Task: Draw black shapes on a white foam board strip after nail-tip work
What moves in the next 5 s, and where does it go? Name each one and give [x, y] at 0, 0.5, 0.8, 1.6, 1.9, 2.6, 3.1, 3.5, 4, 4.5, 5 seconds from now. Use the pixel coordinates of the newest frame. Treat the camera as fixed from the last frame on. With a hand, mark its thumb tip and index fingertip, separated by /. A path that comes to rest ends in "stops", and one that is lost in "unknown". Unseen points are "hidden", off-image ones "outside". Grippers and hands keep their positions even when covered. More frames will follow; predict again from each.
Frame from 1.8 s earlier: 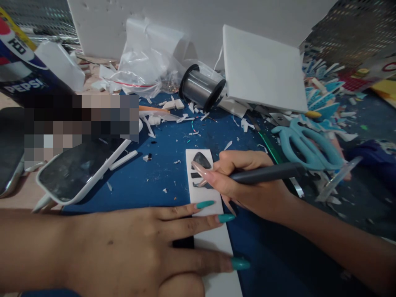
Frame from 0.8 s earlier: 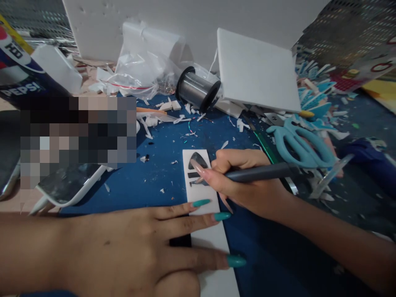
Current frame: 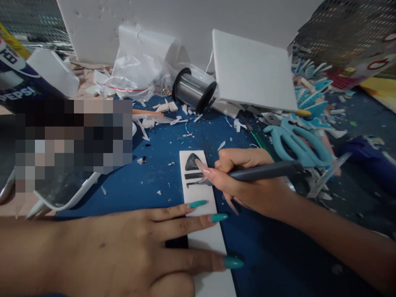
gray marker pen: [252, 173] [257, 171] [260, 170] [262, 168] [262, 168] [248, 176] [243, 179] [244, 179] [248, 178] [254, 176] [262, 172]
left hand: outside/[187, 280] outside/[187, 288] outside/[187, 284] outside/[187, 284] outside/[185, 284] outside/[187, 286] outside/[190, 281] outside/[190, 280] outside/[192, 281] outside/[181, 286] outside/[186, 281]
right hand: [204, 170]/[236, 185] [207, 166]/[244, 183] [211, 164]/[248, 180] [215, 161]/[257, 176] [217, 162]/[256, 177] [201, 174]/[234, 187] [195, 181]/[222, 193] [195, 178]/[224, 193] [200, 175]/[231, 190] [207, 172]/[243, 188] [214, 167]/[255, 181]

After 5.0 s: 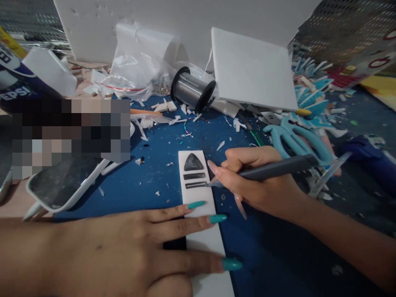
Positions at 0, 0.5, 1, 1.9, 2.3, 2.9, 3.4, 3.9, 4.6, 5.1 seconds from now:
gray marker pen: [262, 172] [244, 178] [253, 176] [242, 178] [242, 179] [248, 178] [266, 169] [264, 173] [262, 160] [252, 174]
left hand: outside/[184, 283] outside/[184, 287] outside/[179, 287] outside/[190, 283] outside/[196, 283] outside/[182, 285] outside/[185, 287] outside/[180, 288] outside/[179, 290] outside/[186, 296]
right hand: [213, 168]/[255, 182] [194, 178]/[224, 190] [204, 171]/[238, 186] [193, 179]/[224, 193] [194, 177]/[223, 194] [200, 175]/[234, 191] [216, 160]/[255, 182] [212, 165]/[246, 188] [211, 145]/[231, 170] [198, 172]/[229, 185]

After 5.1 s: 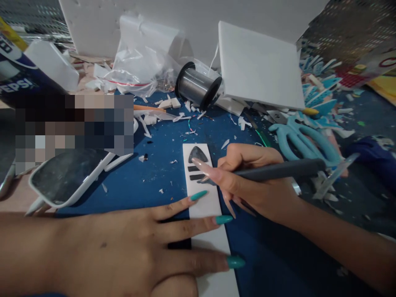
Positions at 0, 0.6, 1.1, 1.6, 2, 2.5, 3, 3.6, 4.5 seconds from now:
gray marker pen: [262, 173] [254, 175] [253, 177] [253, 177] [253, 178] [258, 177] [267, 176] [274, 174] [275, 173]
left hand: outside/[191, 295] outside/[199, 292] outside/[173, 290] outside outside/[219, 295] outside/[190, 295] outside/[191, 283] outside/[192, 287] outside/[189, 283]
right hand: [205, 170]/[237, 184] [200, 173]/[230, 191] [199, 176]/[233, 191] [199, 177]/[232, 191] [201, 174]/[237, 190] [205, 173]/[246, 187] [213, 171]/[251, 186] [217, 168]/[258, 184] [219, 168]/[263, 182]

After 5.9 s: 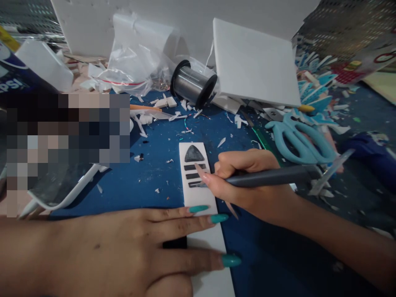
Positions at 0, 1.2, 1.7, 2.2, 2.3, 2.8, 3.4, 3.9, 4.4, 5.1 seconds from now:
gray marker pen: [258, 179] [273, 170] [256, 176] [250, 177] [259, 173] [270, 170] [271, 172] [271, 174] [248, 176] [247, 177]
left hand: outside/[189, 286] outside/[184, 283] outside/[184, 286] outside/[184, 285] outside/[180, 284] outside/[179, 282] outside/[178, 286] outside/[179, 288] outside/[183, 286] outside/[184, 289]
right hand: [205, 173]/[245, 190] [214, 164]/[258, 183] [202, 177]/[235, 190] [197, 178]/[228, 189] [203, 173]/[238, 186] [215, 165]/[257, 179] [216, 168]/[257, 183] [210, 166]/[251, 183] [193, 174]/[224, 190] [195, 176]/[227, 191]

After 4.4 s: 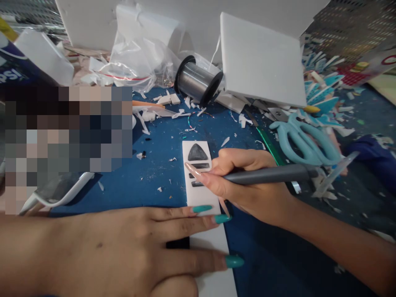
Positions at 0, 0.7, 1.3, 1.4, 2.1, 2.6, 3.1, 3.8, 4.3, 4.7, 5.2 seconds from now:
gray marker pen: [255, 177] [254, 178] [266, 176] [271, 174] [280, 173] [278, 166] [273, 167] [261, 167] [265, 168] stops
left hand: outside/[186, 286] outside/[186, 289] outside/[183, 286] outside/[182, 285] outside/[186, 284] outside/[188, 286] [176, 291]/[192, 283] outside/[185, 285] outside/[188, 282] outside/[186, 286] outside/[189, 287]
right hand: [198, 174]/[229, 191] [200, 176]/[232, 191] [209, 171]/[251, 187] [213, 169]/[257, 187] [220, 167]/[271, 181] [218, 156]/[253, 181] [213, 160]/[242, 184] [206, 164]/[237, 185] [208, 164]/[241, 180] [209, 164]/[238, 184] [209, 164]/[243, 181]

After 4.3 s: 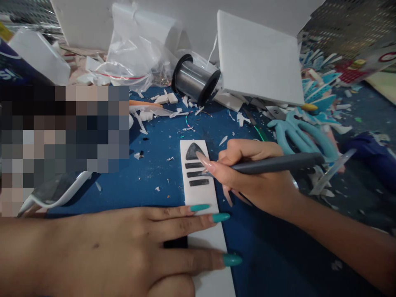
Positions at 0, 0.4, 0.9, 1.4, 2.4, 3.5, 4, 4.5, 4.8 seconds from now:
gray marker pen: [262, 166] [262, 167] [263, 165] [259, 167] [267, 162] [267, 157] [260, 158] [251, 155] [243, 157]
left hand: outside/[186, 281] outside/[185, 285] outside/[187, 285] outside/[186, 282] outside/[181, 285] outside/[174, 282] outside/[173, 285] stops
right hand: [206, 163]/[239, 179] [207, 163]/[235, 183] [207, 163]/[241, 180] [206, 166]/[238, 181] [210, 158]/[246, 176] [211, 150]/[244, 170] [207, 153]/[240, 170] [200, 153]/[227, 168] [194, 160]/[221, 170]

